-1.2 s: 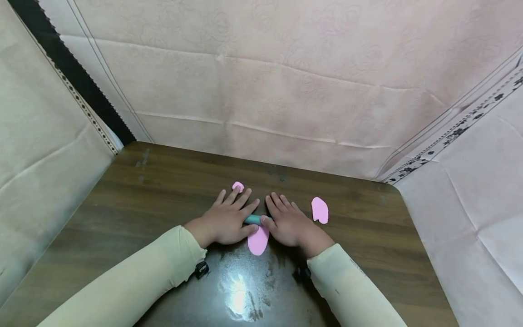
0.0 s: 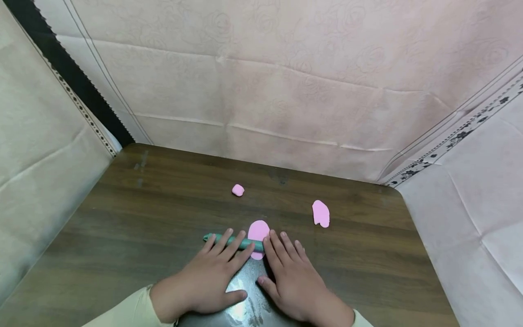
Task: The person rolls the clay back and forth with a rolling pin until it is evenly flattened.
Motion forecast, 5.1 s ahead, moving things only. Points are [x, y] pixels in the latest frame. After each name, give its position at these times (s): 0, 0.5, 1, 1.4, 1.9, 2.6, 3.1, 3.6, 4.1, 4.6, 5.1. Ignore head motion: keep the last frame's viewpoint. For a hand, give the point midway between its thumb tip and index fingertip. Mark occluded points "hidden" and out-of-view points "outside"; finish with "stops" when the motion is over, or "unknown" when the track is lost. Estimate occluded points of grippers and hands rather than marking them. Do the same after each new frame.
teal rolling pin: [254, 245] [254, 250] [257, 233] [255, 222] [255, 227] [254, 249] [256, 240] [255, 226] [256, 224] [256, 240] [254, 249]
left hand: [251, 267] [246, 279] [254, 236] unknown
right hand: [260, 257] [260, 267] [262, 227] [263, 208] [262, 215] [257, 260] [259, 240] [262, 212] [262, 209] [260, 245] [257, 267]

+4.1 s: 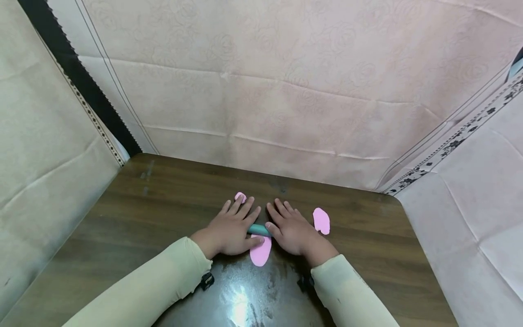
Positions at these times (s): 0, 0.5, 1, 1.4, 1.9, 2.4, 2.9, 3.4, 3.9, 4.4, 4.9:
teal rolling pin: [259, 230] [258, 245] [257, 253] [258, 251] [261, 238] [259, 228] [261, 235] [257, 251] [257, 249] [259, 231] [259, 229]
right hand: [264, 215] [263, 249] [260, 270] [259, 265] [264, 231] unknown

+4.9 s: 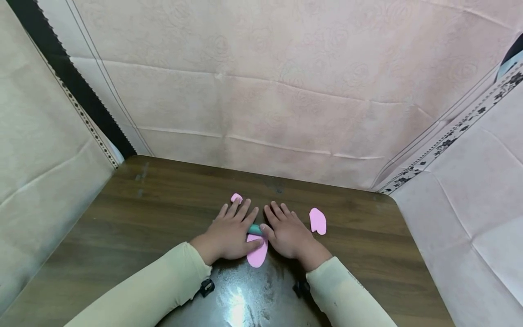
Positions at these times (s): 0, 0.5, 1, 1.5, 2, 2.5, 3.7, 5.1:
teal rolling pin: [256, 230] [255, 248] [254, 257] [256, 244] [257, 230] [257, 224] [260, 220] [260, 220]
left hand: [258, 225] [252, 269] [248, 292] [252, 261] [252, 231] [244, 222] [242, 218] [242, 218]
right hand: [261, 216] [258, 255] [256, 275] [258, 247] [261, 219] [264, 213] [255, 258] [256, 262]

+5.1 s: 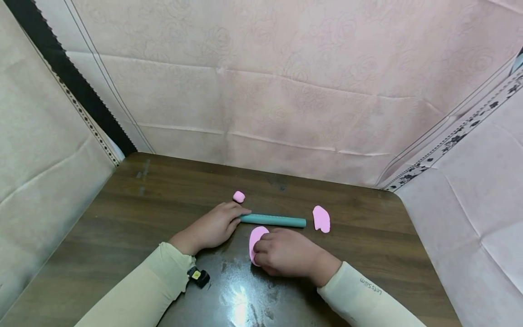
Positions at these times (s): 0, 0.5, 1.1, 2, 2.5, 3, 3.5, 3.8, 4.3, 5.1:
flat pink clay oval: [257, 244] [256, 243] [256, 243] [257, 236] [257, 234] [256, 233] [256, 235] [255, 238] stops
right hand: [258, 261] [257, 261] [257, 261] [255, 259] [253, 262] [251, 261] [253, 258] [256, 256] [254, 254] [256, 242]

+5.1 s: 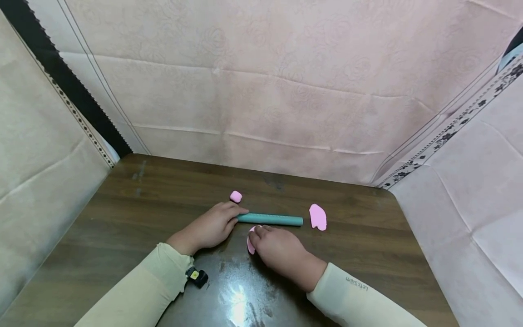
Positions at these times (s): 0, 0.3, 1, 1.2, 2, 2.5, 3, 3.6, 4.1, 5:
flat pink clay oval: [251, 240] [256, 235] [259, 228] [260, 226] [337, 198] [337, 209] [335, 213] [334, 214] [336, 215] [338, 218]
right hand: [254, 242] [257, 235] [252, 240] [256, 230] [330, 198] [332, 210] [330, 224] [328, 225] [274, 198] [229, 195]

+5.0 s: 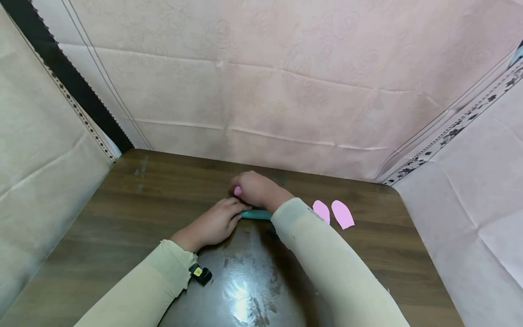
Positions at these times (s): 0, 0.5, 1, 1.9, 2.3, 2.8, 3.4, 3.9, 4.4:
teal rolling pin: [261, 214] [261, 215] [264, 214] [263, 214] [263, 216] [262, 222] [259, 228] [259, 235] [259, 242]
small pink clay lump: [238, 191] [257, 204] [262, 233] [262, 234] [262, 234] [262, 234] [261, 237] stops
left hand: [245, 213] [245, 213] [245, 212] [245, 212] [244, 212] [241, 220] [244, 229] [244, 240] [243, 256]
right hand: [233, 192] [249, 205] [256, 235] [274, 217] [277, 217] [277, 225] [274, 227] [269, 239] [269, 253]

